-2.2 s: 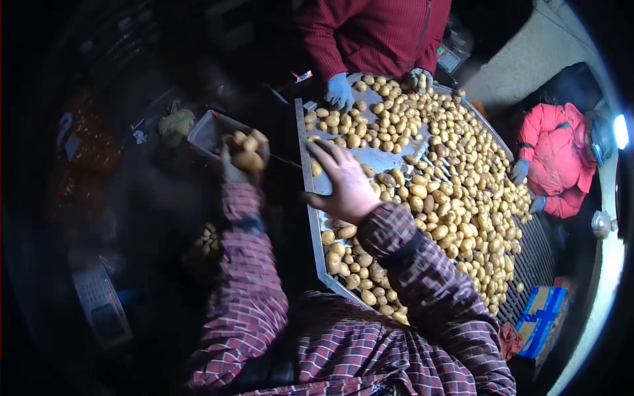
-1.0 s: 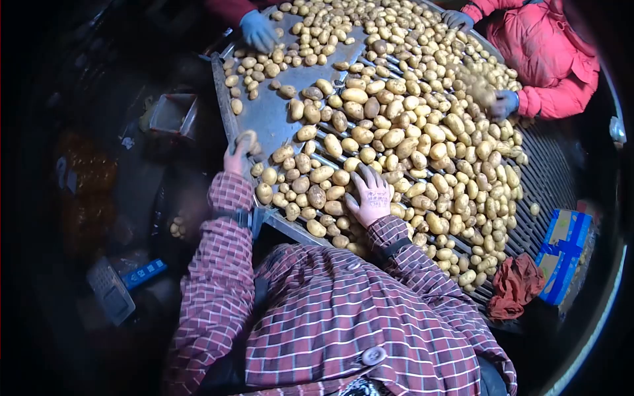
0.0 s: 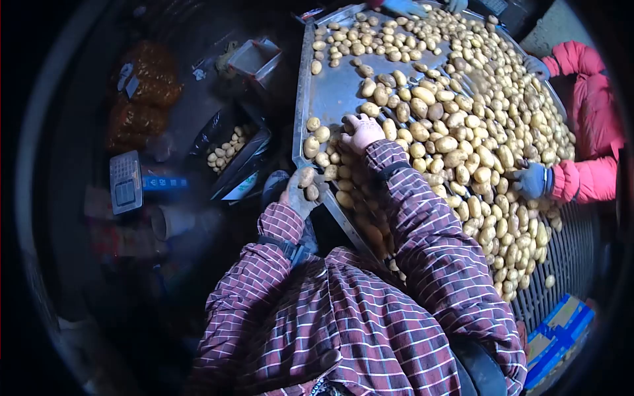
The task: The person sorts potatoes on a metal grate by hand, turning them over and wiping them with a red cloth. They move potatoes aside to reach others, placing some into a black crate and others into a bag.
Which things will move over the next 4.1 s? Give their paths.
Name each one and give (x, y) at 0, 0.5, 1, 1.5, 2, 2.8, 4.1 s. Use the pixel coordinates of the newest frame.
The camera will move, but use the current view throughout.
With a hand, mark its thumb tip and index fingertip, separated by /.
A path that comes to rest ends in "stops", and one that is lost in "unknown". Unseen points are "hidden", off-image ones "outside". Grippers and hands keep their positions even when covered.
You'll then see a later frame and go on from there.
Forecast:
handful of brownish potatoes: (309, 183) (328, 161) (333, 157) (342, 150) (341, 147) (241, 49) hidden
left hand: (300, 169)/(314, 173) (315, 142)/(335, 147) (333, 154)/(337, 152) (341, 137)/(350, 144) (340, 133)/(353, 140) (233, 54)/(251, 50) (365, 173)/(371, 156)
right hand: (344, 138)/(346, 120) (410, 193)/(415, 173) (429, 121)/(434, 112) (426, 131)/(436, 116) (413, 118)/(427, 113) (413, 169)/(422, 162) (454, 243)/(470, 240)

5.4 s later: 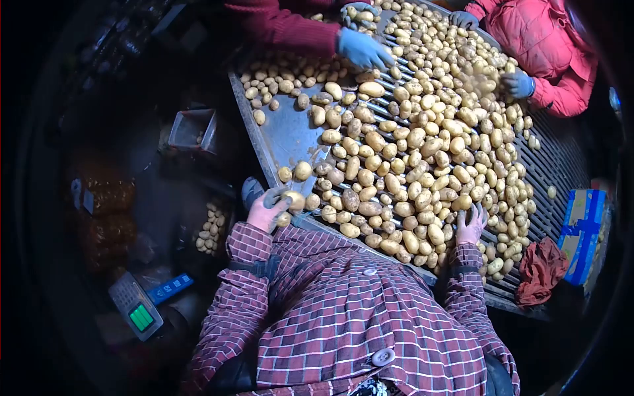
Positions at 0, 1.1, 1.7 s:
oblong yellow potato: (293, 200) (297, 187) (297, 187)
left hand: (287, 200)/(284, 188) (288, 180)/(282, 163) (273, 162)/(252, 145)

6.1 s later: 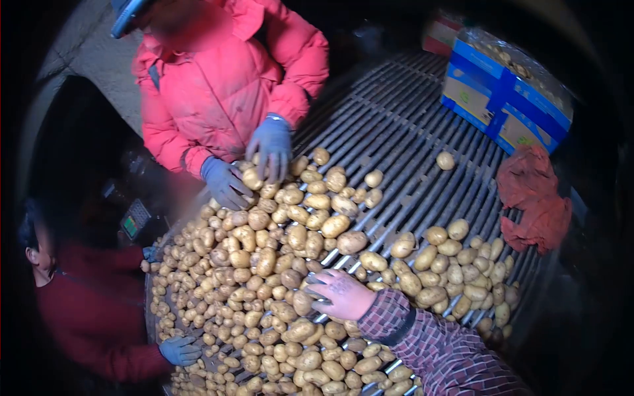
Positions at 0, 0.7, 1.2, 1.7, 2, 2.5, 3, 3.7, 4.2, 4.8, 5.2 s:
large pinkish-brown potato: (352, 243) (352, 243) (346, 247) (320, 385) outside outside hidden hidden hidden hidden hidden
yellow potato: hidden hidden hidden hidden hidden (306, 302) outside (528, 351) hidden hidden hidden

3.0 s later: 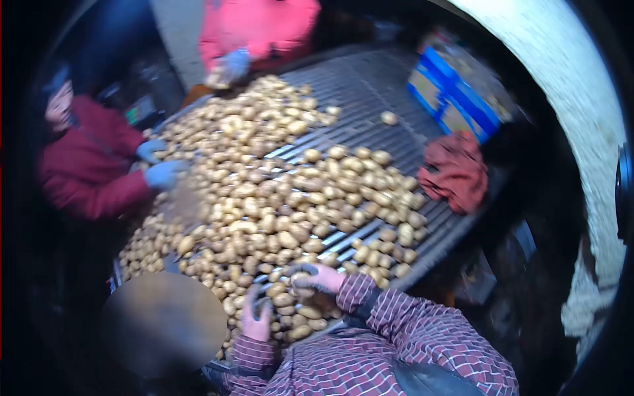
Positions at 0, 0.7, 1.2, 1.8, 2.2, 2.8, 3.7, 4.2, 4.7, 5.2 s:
yellow potato: (302, 284) (438, 315) hidden hidden hidden hidden hidden hidden hidden hidden
long yellow potato: hidden hidden hidden hidden hidden hidden hidden hidden (372, 196) (383, 260)
left hand: (270, 304)/(260, 288) (273, 314)/(260, 292) (277, 325)/(262, 301) (249, 218)/(235, 197) (273, 246)/(267, 222) (273, 291)/(270, 280) (280, 325)/(271, 309) (230, 299)/(210, 277) stops
right hand: (293, 284)/(288, 276) (453, 298)/(455, 296) (378, 174)/(393, 159) (273, 221)/(271, 196) (324, 251)/(315, 228) (321, 163)/(327, 151) (274, 301)/(266, 296) (329, 221)/(323, 203) (374, 216)/(376, 194) (386, 243)/(375, 241)

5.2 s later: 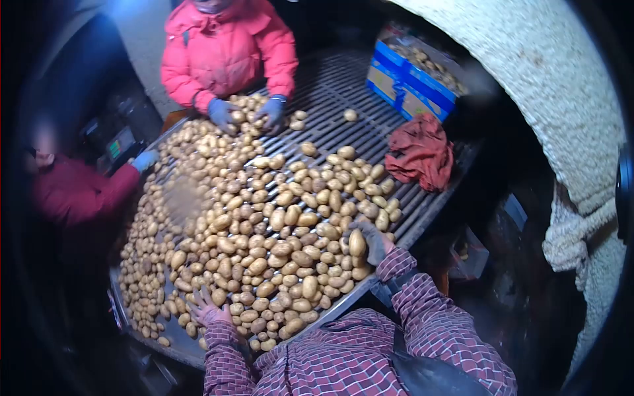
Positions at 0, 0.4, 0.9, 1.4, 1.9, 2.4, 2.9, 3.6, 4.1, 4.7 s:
long yellow potato: (357, 243) (439, 289) hidden hidden hidden hidden hidden hidden hidden hidden
left hand: (228, 307)/(202, 286) (224, 307)/(202, 285) (227, 312)/(205, 292) (247, 308)/(239, 293) (231, 316)/(235, 312) (233, 283)/(219, 272) (236, 279)/(220, 265) stops
right hand: (356, 225)/(347, 226) (445, 277)/(441, 277) (419, 228)/(418, 221) (301, 247)/(302, 232) (341, 160)/(353, 151) (279, 222)/(272, 210) (199, 131)/(207, 113) (229, 229)/(220, 223) (291, 219)/(283, 197) (271, 262)/(263, 243)

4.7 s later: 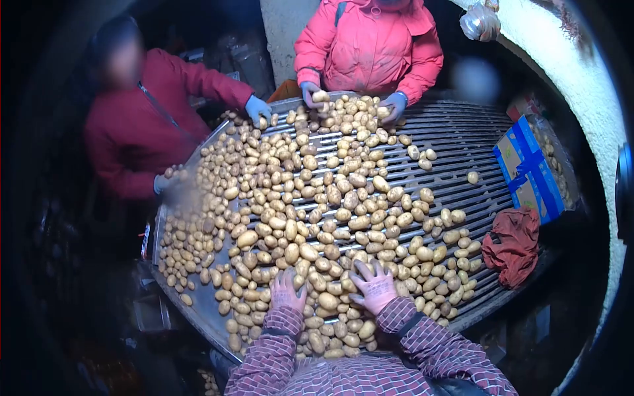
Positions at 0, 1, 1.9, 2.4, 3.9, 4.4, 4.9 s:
pair of yellow potatoes: hidden hidden hidden hidden (228, 328) (216, 383) hidden
left hand: (307, 288)/(293, 271) (229, 336)/(232, 322) (212, 328)/(198, 321) (241, 362)/(238, 360) (244, 337)/(234, 318) (204, 384)/(206, 376) (200, 365)/(197, 361)
right hand: (352, 296)/(353, 275) (295, 274)/(288, 259) (328, 326)/(326, 307) (331, 326)/(330, 309) (252, 319)/(253, 313) (201, 338)/(202, 334) (249, 340)/(229, 324)

